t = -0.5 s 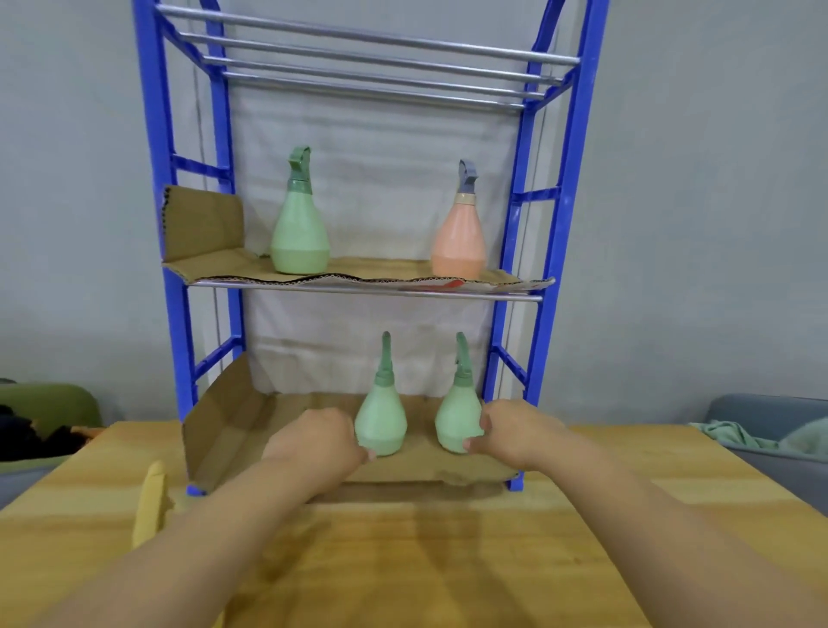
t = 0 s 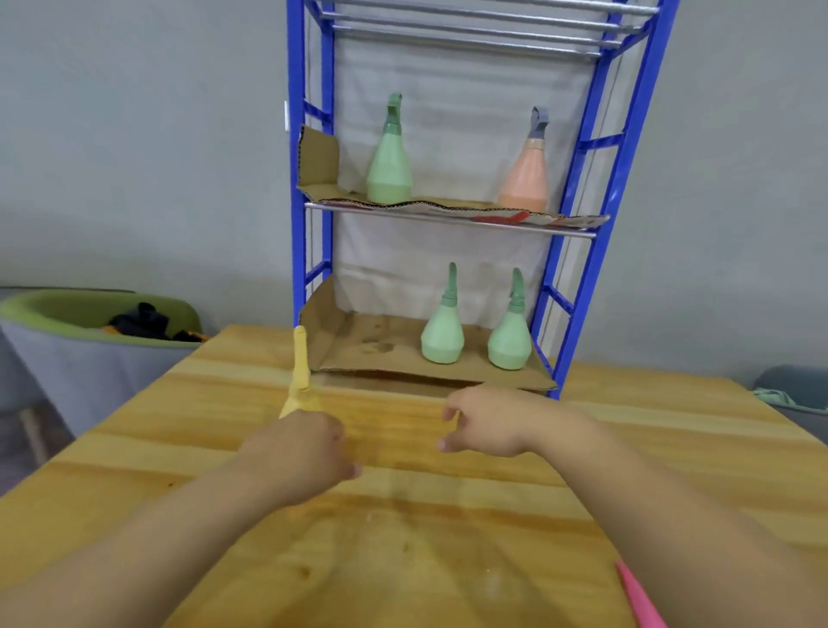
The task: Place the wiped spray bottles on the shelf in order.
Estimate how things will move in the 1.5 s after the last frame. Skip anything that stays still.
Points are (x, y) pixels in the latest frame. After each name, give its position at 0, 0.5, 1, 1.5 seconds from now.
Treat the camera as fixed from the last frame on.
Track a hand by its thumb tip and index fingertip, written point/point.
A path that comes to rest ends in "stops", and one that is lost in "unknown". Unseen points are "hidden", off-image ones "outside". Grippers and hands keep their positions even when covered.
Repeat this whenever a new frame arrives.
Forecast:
yellow spray bottle: (300, 395) (305, 423) (332, 414) (378, 327)
left hand: (365, 459)/(341, 453) (229, 450)/(205, 447) (248, 425)/(229, 423) (304, 364)/(287, 358)
right hand: (436, 440)/(444, 415) (285, 409)/(310, 382) (305, 368)/(330, 370) (363, 290)/(381, 295)

